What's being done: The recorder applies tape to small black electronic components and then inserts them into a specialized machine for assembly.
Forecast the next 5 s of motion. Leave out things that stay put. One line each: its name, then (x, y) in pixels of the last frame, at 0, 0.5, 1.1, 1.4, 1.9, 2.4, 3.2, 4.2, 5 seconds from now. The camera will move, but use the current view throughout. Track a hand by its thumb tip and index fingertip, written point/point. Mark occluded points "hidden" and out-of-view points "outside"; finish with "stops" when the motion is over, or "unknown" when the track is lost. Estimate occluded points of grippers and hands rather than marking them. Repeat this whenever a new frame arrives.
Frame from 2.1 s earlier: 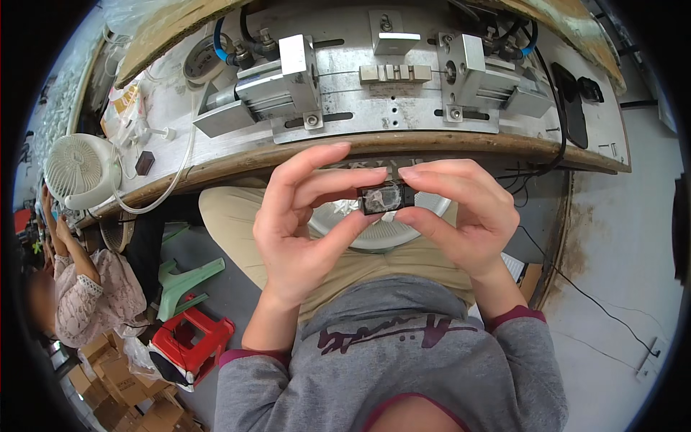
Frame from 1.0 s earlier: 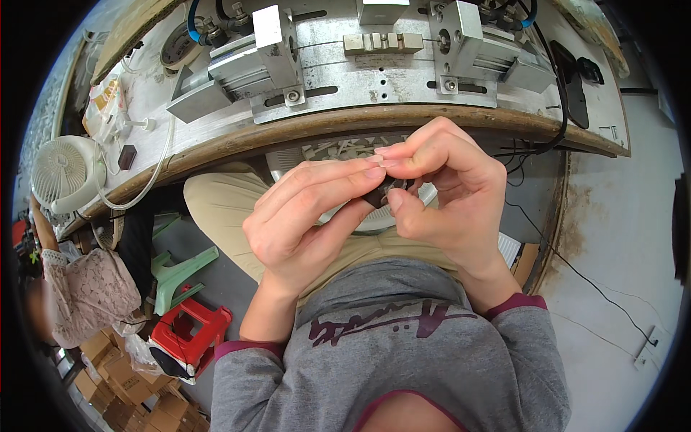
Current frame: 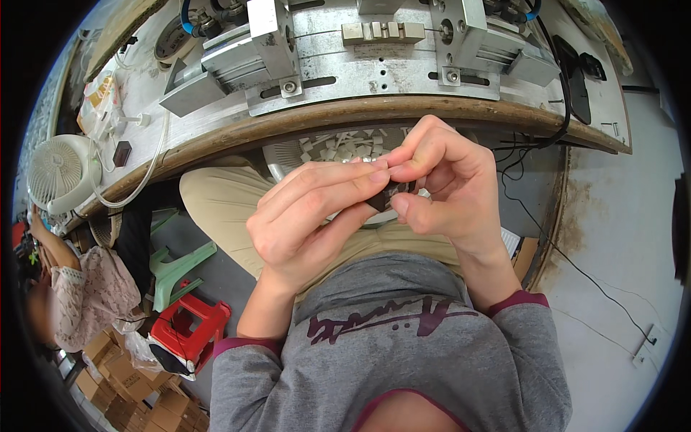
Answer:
small black electronic component: (390, 193) (382, 193) (381, 193) (380, 196) (382, 194) (386, 182) (378, 181) (388, 184) (398, 188)
right hand: (388, 202)/(405, 182) (387, 197)/(397, 180) (398, 193)/(396, 182) (392, 191)/(391, 179) (410, 203)/(406, 196) (411, 178)/(415, 180) (408, 194)/(407, 173) (392, 196)/(389, 155) (392, 212)/(376, 159)

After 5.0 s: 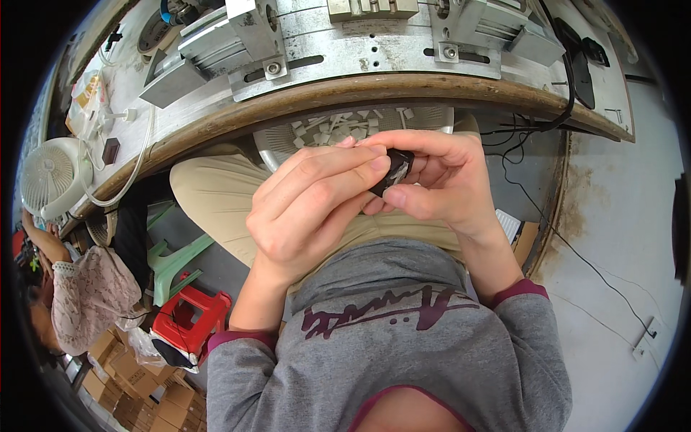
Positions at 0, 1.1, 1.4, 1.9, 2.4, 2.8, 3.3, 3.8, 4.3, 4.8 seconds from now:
small black electronic component: (392, 172) (391, 176) (386, 177) (390, 183) (383, 179) (375, 186) (378, 193) (372, 193) (377, 205) (371, 202)
scrap of old translucent adhesive: (397, 171) (395, 181) (390, 182) (395, 185) (389, 181) (388, 184) (391, 193) (387, 193) (392, 202) (383, 199)
left hand: (370, 185)/(374, 161) (358, 184)/(366, 164) (358, 186)/(364, 165) (361, 192)/(368, 171) (359, 190)/(366, 171) (363, 202)/(367, 166) (373, 208)/(376, 172) (368, 209)/(371, 169) (374, 221)/(378, 184) (368, 215)/(371, 179)
right hand: (386, 197)/(368, 140) (394, 195)/(369, 152) (391, 196)/(368, 148) (400, 195)/(376, 158) (399, 191)/(372, 151) (393, 196)/(388, 169) (395, 195)/(397, 184) (394, 204)/(393, 185) (401, 213)/(399, 201) (396, 214)/(394, 199)

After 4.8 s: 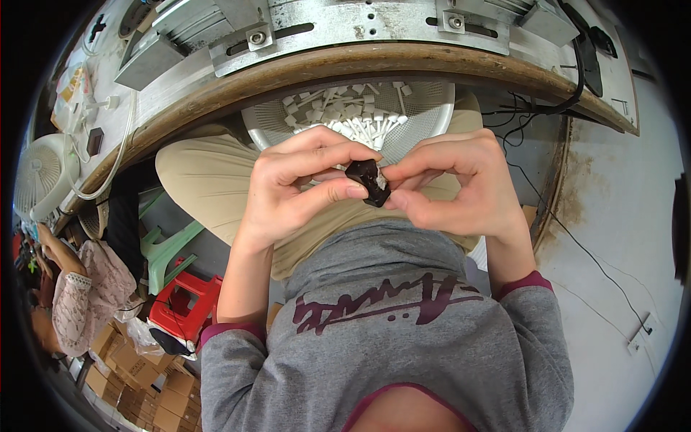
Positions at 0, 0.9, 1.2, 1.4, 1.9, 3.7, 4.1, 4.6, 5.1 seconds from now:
small black electronic component: (368, 183) (370, 191) (367, 196) (341, 195) (360, 178) (344, 167) (378, 148) (402, 137) (369, 132)
scrap of old translucent adhesive: (381, 179) (385, 184) (383, 185) (456, 139) (489, 120) hidden hidden hidden hidden
left hand: (364, 197)/(367, 157) (365, 201)/(376, 166) (362, 206)/(377, 169) (335, 206)/(350, 166) (339, 196)/(345, 143) (321, 188)/(319, 131) (353, 174)/(356, 126) (367, 164)/(374, 125) (306, 139)/(291, 86)
right hand: (396, 195)/(393, 179) (394, 197)/(411, 201) (396, 188)/(412, 194) (439, 155)/(451, 151) (508, 124)/(494, 112) (610, 97)/(612, 95) (626, 100)/(634, 96) (392, 153)/(392, 117) (408, 154)/(408, 109)

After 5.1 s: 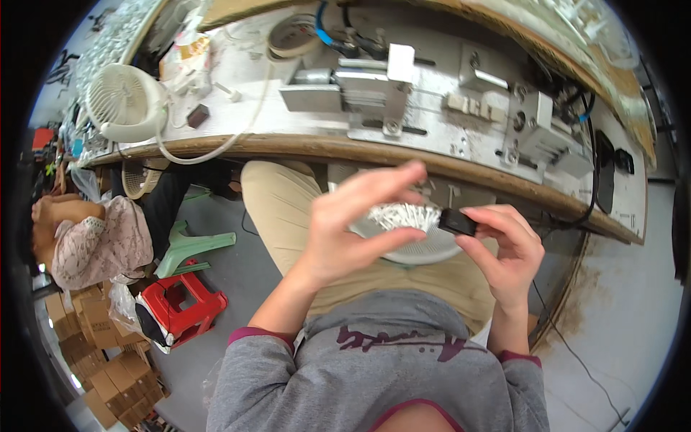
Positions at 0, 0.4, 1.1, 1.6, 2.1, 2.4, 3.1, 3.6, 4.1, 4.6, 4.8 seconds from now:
small black electronic component: (458, 222) (544, 210) (598, 224) (602, 215) (605, 202) (600, 194) (606, 196) stops
roll of white tape: (296, 38) (296, 38) (229, 66) (267, 165) (421, 199) (445, 203) (473, 208) (476, 213) (463, 186) (450, 218) (448, 216)
narrow strip of white tape: hidden hidden hidden hidden hidden hidden hidden hidden (485, 260) (509, 224) (514, 233)
left hand: (405, 212)/(414, 175) (283, 77)/(279, 60) (218, 93)/(222, 81) (194, 199)/(210, 174) (367, 241)/(357, 195) (400, 249)/(394, 205) (446, 255)/(467, 239) (443, 256)/(465, 245) (450, 239)/(462, 218) (455, 240)/(469, 201) (456, 241)/(480, 204)
right hand: (461, 242)/(472, 213) (539, 228)/(557, 198) (593, 234)/(602, 226) (599, 223)/(608, 217) (601, 202)/(611, 199) (603, 199)/(616, 197) (511, 253)/(546, 197) (502, 240)/(517, 224) (492, 293)/(498, 286) (527, 230)/(538, 218) (532, 244)/(543, 231)

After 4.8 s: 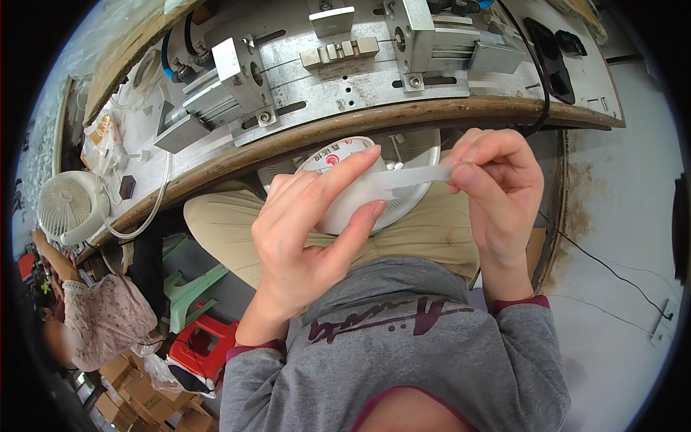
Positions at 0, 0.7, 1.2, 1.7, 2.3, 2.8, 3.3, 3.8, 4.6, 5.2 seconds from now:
roll of white tape: (341, 185) (329, 190) (338, 204) (320, 197) (334, 207) (364, 193) (382, 163) (377, 196) (328, 205) (319, 197)
narrow strip of white tape: (413, 176) (403, 191) (384, 200) (517, 165) (585, 116) stops
left hand: (370, 206)/(370, 157) (354, 207)/(357, 192) (369, 203)/(370, 187) (320, 195)/(280, 118) (337, 208)/(279, 127) (350, 208)/(308, 126) (375, 213)/(346, 152) (383, 214)/(389, 174) (355, 213)/(355, 201) (362, 218)/(365, 207)
right hand: (460, 177)/(469, 154) (443, 176)/(465, 113) (412, 236)/(407, 220) (519, 170)/(529, 143) (585, 114)/(591, 111) (593, 116)/(608, 127) (411, 203)/(426, 178) (425, 201)/(434, 181) (411, 210)/(411, 181) (396, 215)/(396, 187)

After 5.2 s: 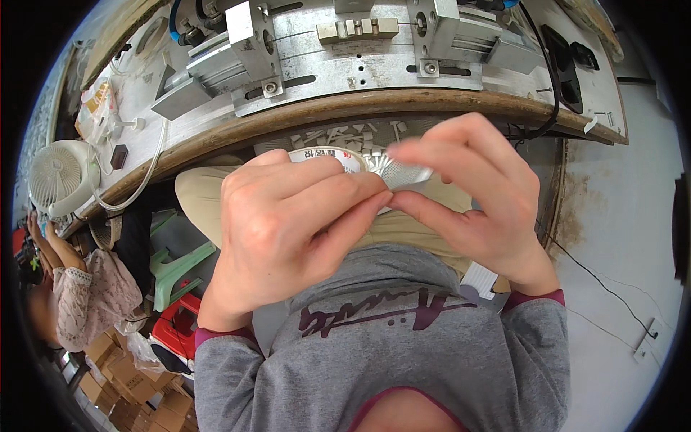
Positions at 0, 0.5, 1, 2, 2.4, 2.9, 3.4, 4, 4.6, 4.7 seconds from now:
roll of white tape: (324, 173) (330, 194) (318, 187) (305, 159) (271, 154) (314, 175) (353, 166) (371, 149) (374, 161) (373, 159)
short piece of white tape: hidden hidden (410, 194) (418, 222) (434, 214) (599, 139) (592, 121) (601, 125) stops
left hand: (368, 199)/(373, 187) (372, 189)/(374, 177) (358, 181)/(362, 166) (326, 149)/(322, 121) (290, 151)/(254, 115) (308, 177)/(272, 132) (355, 194)/(312, 116) (379, 190)/(375, 137) (393, 179)/(396, 157) (396, 177)/(396, 156)
right hand: (403, 199)/(408, 170) (407, 210)/(414, 197) (430, 239)/(416, 215) (431, 249)/(417, 239) (452, 230)/(444, 223) (600, 141)/(603, 139) (587, 116)/(605, 128) (429, 195)/(438, 161) (426, 194)/(437, 185) (425, 198)/(439, 191)

